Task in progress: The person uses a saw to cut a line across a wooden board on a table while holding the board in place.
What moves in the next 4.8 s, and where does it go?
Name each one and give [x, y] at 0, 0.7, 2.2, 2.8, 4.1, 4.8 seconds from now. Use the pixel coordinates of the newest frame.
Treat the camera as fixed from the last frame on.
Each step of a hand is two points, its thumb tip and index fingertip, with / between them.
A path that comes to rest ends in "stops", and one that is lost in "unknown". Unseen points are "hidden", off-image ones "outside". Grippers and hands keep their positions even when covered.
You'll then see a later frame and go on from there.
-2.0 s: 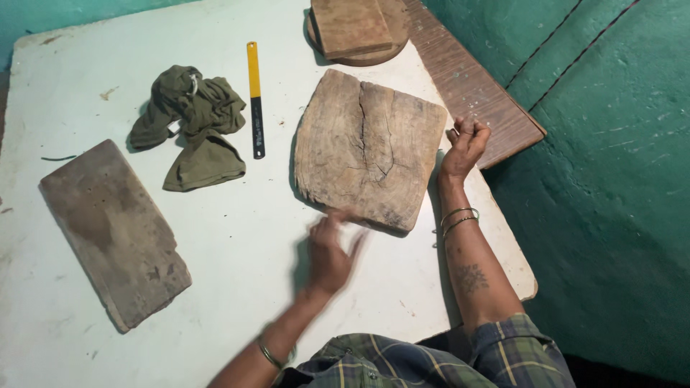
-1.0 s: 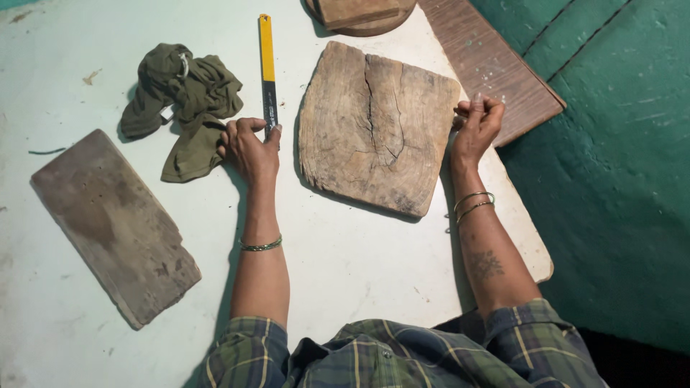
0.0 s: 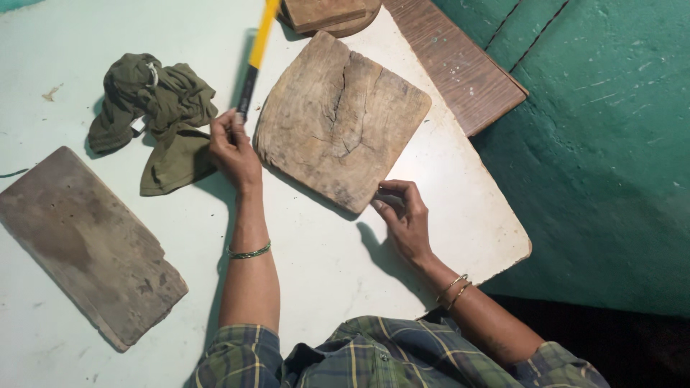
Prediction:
yellow and black hacksaw blade: [254, 65] [288, 80] [341, 99] [334, 102] [332, 96] [301, 79]
left hand: [231, 117]/[231, 113] [271, 118]/[265, 122] [308, 127]/[297, 131] [297, 127]/[289, 127] [292, 127]/[285, 124] [277, 119]/[267, 119]
right hand: [377, 202]/[384, 187] [376, 198]/[380, 188] [430, 378]/[396, 370] [311, 185]/[312, 170] [313, 189]/[311, 176] [312, 188]/[312, 176]

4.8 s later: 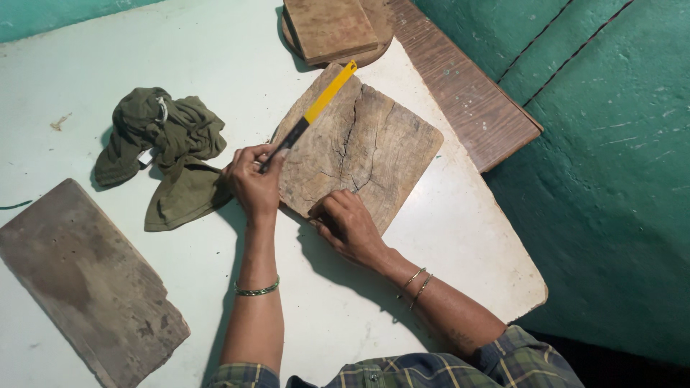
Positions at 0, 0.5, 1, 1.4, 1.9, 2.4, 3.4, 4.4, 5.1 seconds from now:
yellow and black hacksaw blade: [307, 119] [320, 122] [307, 118] [310, 122] [311, 121] [318, 123] [325, 120] [345, 146] [307, 114]
left hand: [282, 153]/[272, 153] [296, 153]/[289, 156] [283, 151]/[277, 151] [288, 155]/[280, 157] [291, 155]/[282, 156] [296, 163]/[283, 154] [287, 152]/[272, 160] [310, 161]/[289, 164] [292, 157]/[275, 161]

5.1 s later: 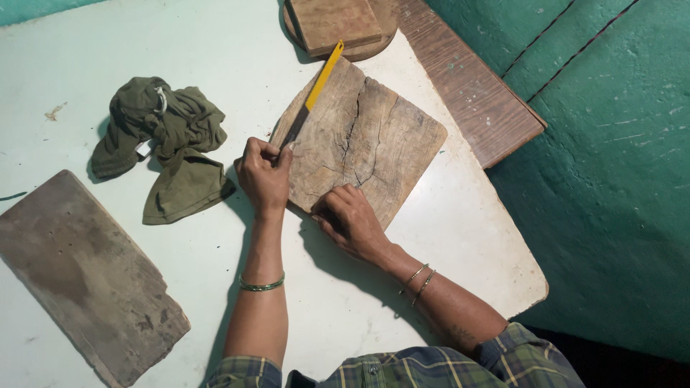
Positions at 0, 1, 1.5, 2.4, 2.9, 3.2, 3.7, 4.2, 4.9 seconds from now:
yellow and black hacksaw blade: [308, 107] [330, 117] [329, 119] [311, 118] [321, 119] [329, 122] [339, 121] [329, 110] [362, 144]
left hand: [293, 150]/[276, 154] [302, 153]/[285, 150] [312, 158]/[286, 144] [284, 150]/[268, 148] [283, 148]/[273, 153] [296, 150]/[286, 154] [306, 149]/[293, 155] [304, 150]/[292, 153] [318, 156]/[301, 161]

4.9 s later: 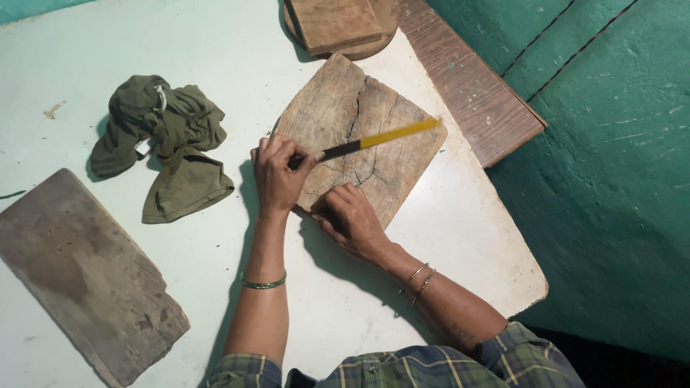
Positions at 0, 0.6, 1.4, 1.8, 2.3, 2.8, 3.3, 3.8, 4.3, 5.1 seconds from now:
yellow and black hacksaw blade: [363, 143] [327, 113] [349, 129] [347, 120] [358, 132] [357, 129] [352, 129] [349, 130] [325, 111] [344, 121]
left hand: [318, 155]/[302, 160] [299, 150]/[286, 157] [307, 150]/[293, 159] [302, 145]/[288, 157] [310, 148]/[294, 157] [311, 150]/[297, 158] [309, 149]/[297, 157] [310, 151]/[296, 154] [299, 148]/[285, 153] [303, 145]/[289, 151]

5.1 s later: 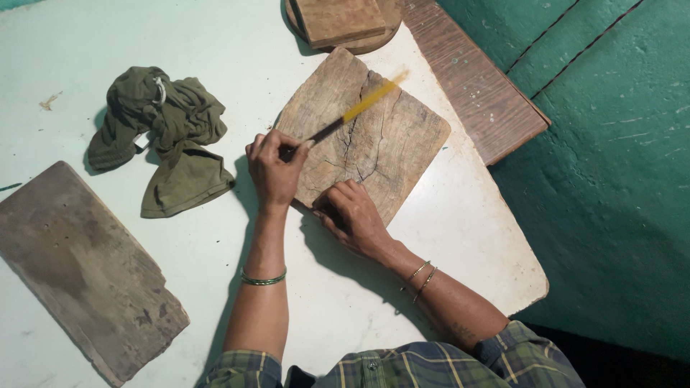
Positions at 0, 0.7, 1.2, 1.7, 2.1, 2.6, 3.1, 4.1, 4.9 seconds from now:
yellow and black hacksaw blade: [346, 117] [313, 105] [307, 101] [316, 102] [311, 105] [309, 98] [311, 97] [347, 118] [311, 104]
left hand: [305, 142]/[291, 148] [288, 141]/[274, 146] [283, 139]/[271, 146] [287, 139]/[275, 144] [282, 139]/[268, 141] [284, 139]/[274, 141] [285, 136]/[274, 140] [297, 141]/[285, 145] [279, 138]/[268, 139]

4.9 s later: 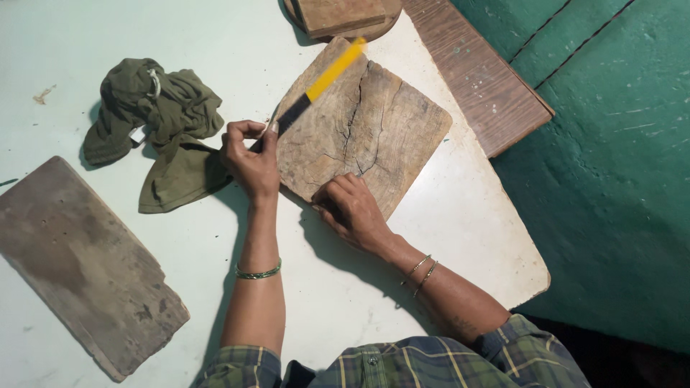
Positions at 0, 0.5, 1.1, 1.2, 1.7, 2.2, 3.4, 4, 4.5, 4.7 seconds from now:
yellow and black hacksaw blade: [310, 95] [288, 83] [225, 82] [221, 80] [221, 80] [221, 80] [221, 80] [221, 80] [217, 65] [215, 67]
cracked wooden board: [359, 128] [359, 128] [359, 128] [359, 128] [355, 143] [352, 150] [332, 133] [329, 124] stops
left hand: [277, 130]/[266, 131] [260, 124]/[250, 127] [243, 128]/[211, 115] [245, 125]/[218, 115] [299, 133]/[274, 112] [294, 142]/[273, 115] [221, 129]/[213, 120] [231, 132]/[230, 95] [219, 122]/[202, 115] [223, 123]/[199, 114]
right hand: [322, 211]/[321, 199] [323, 212]/[320, 199] [319, 214]/[317, 199] [321, 216]/[316, 198] [320, 215]/[315, 200] [316, 221]/[304, 206] [438, 119]/[450, 116] [436, 103]/[440, 106] stops

